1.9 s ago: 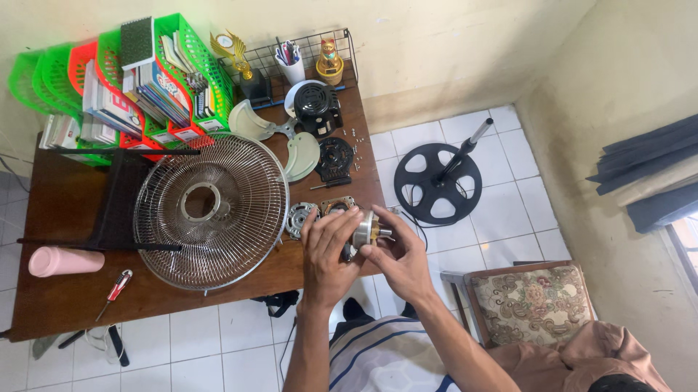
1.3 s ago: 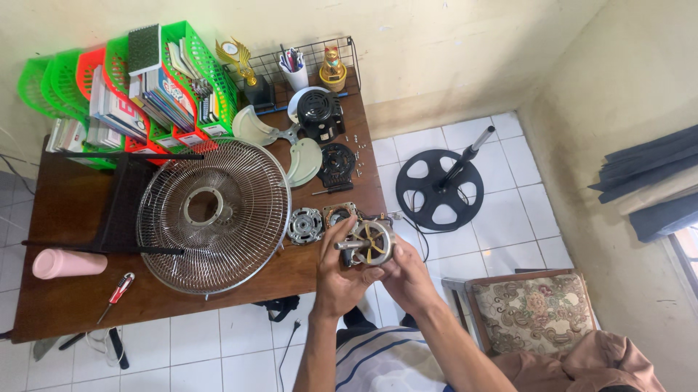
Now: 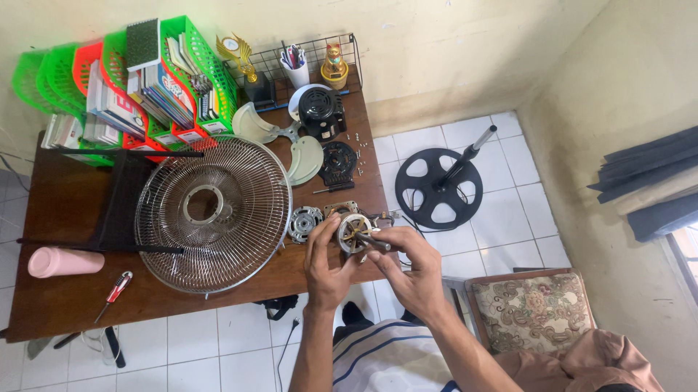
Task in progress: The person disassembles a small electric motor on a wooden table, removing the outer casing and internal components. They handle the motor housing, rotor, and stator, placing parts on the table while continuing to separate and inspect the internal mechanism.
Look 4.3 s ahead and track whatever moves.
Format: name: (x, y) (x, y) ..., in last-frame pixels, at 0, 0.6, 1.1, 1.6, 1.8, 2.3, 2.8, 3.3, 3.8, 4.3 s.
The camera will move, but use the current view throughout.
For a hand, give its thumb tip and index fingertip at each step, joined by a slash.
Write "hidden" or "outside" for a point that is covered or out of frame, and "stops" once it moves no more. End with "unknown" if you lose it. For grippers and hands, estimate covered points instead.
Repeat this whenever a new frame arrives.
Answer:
metal rotor with shaft: (356, 234) (356, 233) (359, 234) (354, 232) (357, 235) (353, 236) (340, 233) (344, 227) (353, 233) (359, 229)
left hand: (365, 252)/(338, 220) (368, 259)/(335, 211) (373, 259)/(345, 215) (370, 252)/(340, 214) (373, 254)/(346, 217) (369, 257)/(340, 215) (356, 252)/(329, 214) (330, 246)/(355, 218) (326, 247)/(351, 212) (340, 247)/(346, 212)
right hand: (374, 254)/(376, 234) (397, 231)/(394, 223) (393, 224)/(382, 214) (381, 238)/(383, 210) (374, 249)/(373, 218) (371, 264)/(376, 225) (374, 255)/(375, 227) (359, 250)/(370, 215) (351, 261)/(363, 212) (355, 259)/(371, 212)

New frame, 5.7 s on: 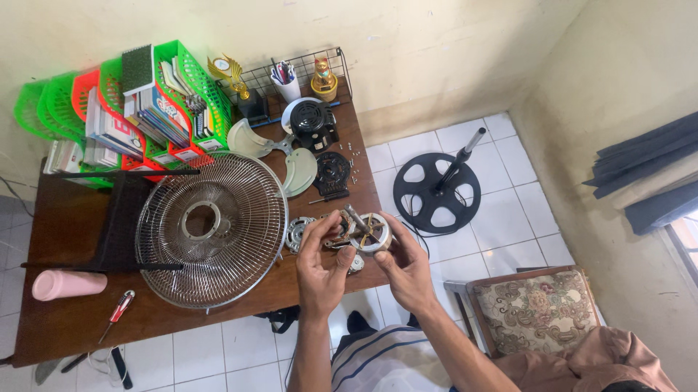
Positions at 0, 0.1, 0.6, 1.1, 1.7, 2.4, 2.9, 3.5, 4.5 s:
metal rotor with shaft: (371, 233) (371, 233) (362, 240) (358, 245) (361, 252) (340, 260) (324, 267) (334, 284) (299, 303)
left hand: (357, 247)/(339, 213) (356, 240)/(338, 208) (326, 241)/(328, 236) (322, 252)/(324, 244) (348, 271)/(316, 235) (330, 285)/(337, 258) (320, 284)/(320, 262) (339, 303)/(323, 287) (272, 302)/(283, 300)
right hand: (375, 255)/(380, 216) (374, 256)/(382, 215) (363, 266)/(375, 217) (363, 269)/(363, 222) (358, 277)/(389, 217) (334, 282)/(352, 251) (324, 288)/(335, 269) (327, 306)/(338, 267) (293, 327)/(299, 285)

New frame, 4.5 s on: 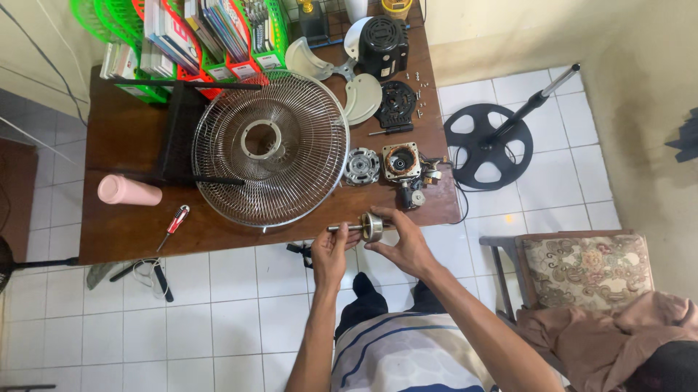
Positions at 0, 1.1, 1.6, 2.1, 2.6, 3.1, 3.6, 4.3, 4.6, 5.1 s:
metal rotor with shaft: (371, 228) (365, 207) (365, 205) (351, 205) (356, 203) (352, 203) (352, 204) (344, 190) (344, 200) (344, 200)
left hand: (343, 225)/(351, 225) (342, 205)/(350, 210) (345, 205)/(350, 207) (349, 219)/(347, 216) (349, 210)/(353, 211) (344, 212)/(340, 201) (342, 211)/(337, 201) (354, 197)/(357, 191) (381, 187)/(380, 183) (406, 186)/(378, 176)
right hand: (367, 249)/(375, 209) (357, 229)/(371, 199) (361, 220)/(374, 197) (355, 215)/(355, 188) (365, 213)/(363, 191) (360, 217)/(361, 192) (361, 220)/(363, 193) (433, 195)/(433, 182) (451, 186)/(452, 177) (439, 171)/(442, 151)

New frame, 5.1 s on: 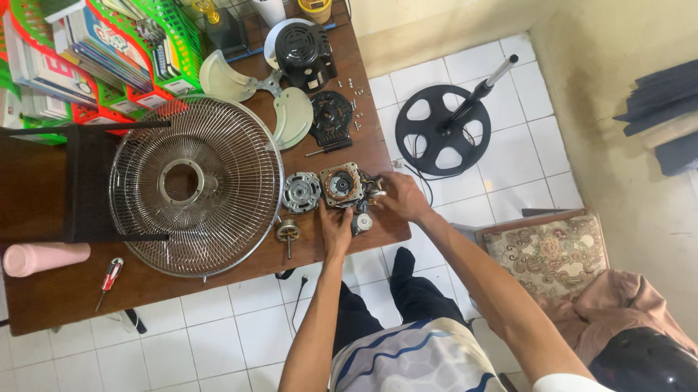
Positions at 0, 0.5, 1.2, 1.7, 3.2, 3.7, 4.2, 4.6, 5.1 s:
square stator with copper windings: (341, 184) (343, 186) (346, 211) (340, 224) (335, 223) (336, 220) (348, 225) (386, 217) (398, 196)
metal motor housing with gearbox: (347, 196) (349, 199) (350, 223) (344, 236) (333, 228) (332, 224) (338, 225) (348, 229) (349, 225)
left hand: (350, 211)/(321, 200) (352, 214)/(324, 197) (352, 237)/(329, 218) (347, 251)/(323, 231) (325, 237)/(325, 230) (329, 235)/(330, 228) stops
right hand: (380, 199)/(382, 175) (376, 206)/(376, 175) (379, 232)/(377, 210) (375, 245)/(370, 224) (321, 240)/(344, 207) (319, 236)/(338, 204) (333, 238)/(361, 204) (389, 219)/(392, 203) (402, 199)/(393, 184)

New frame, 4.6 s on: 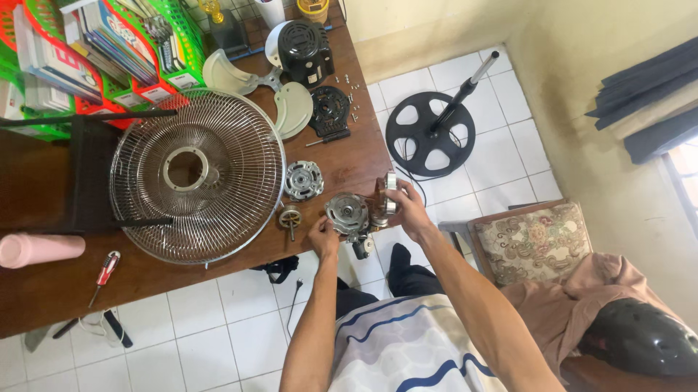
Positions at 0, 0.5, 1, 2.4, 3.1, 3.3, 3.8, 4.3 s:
square stator with copper windings: (386, 194) (396, 175) (377, 159) (395, 165) (397, 166) (393, 168) (387, 164) (388, 160)
metal motor housing with gearbox: (348, 216) (349, 212) (346, 212) (359, 190) (367, 197) (365, 196) (363, 198) (371, 190)
left hand: (330, 219)/(329, 215) (331, 218)/(332, 213) (331, 218)/(329, 214) (382, 183)/(365, 161) (382, 191)/(365, 173) (381, 192)/(364, 174) (380, 193)/(359, 175) (395, 188)/(356, 161)
right hand: (390, 193)/(391, 182) (401, 176)/(390, 164) (381, 153)/(372, 151) (408, 167)/(402, 150) (403, 163)/(395, 153) (401, 164)/(393, 152) (401, 167)/(398, 151) (397, 165)/(401, 150)

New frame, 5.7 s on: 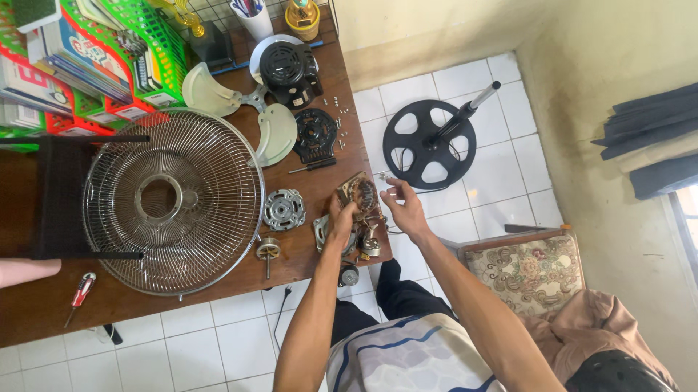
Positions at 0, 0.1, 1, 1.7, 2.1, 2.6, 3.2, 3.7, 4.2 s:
metal motor housing with gearbox: (333, 234) (333, 234) (333, 234) (340, 231) (344, 225) (346, 224) (340, 229) (333, 231) (332, 232)
left hand: (356, 204)/(352, 185) (352, 206)/(349, 184) (341, 200)/(344, 182) (355, 223)/(339, 202) (358, 221)/(338, 207) (358, 222)/(338, 208) (325, 244)/(314, 238) stops
right hand: (382, 194)/(386, 181) (379, 193)/(383, 182) (371, 198)/(372, 191) (365, 207)/(378, 195) (366, 189)/(374, 185) (368, 187)/(377, 184) (369, 233)/(373, 218) (361, 252)/(354, 234) (362, 255)/(355, 240)

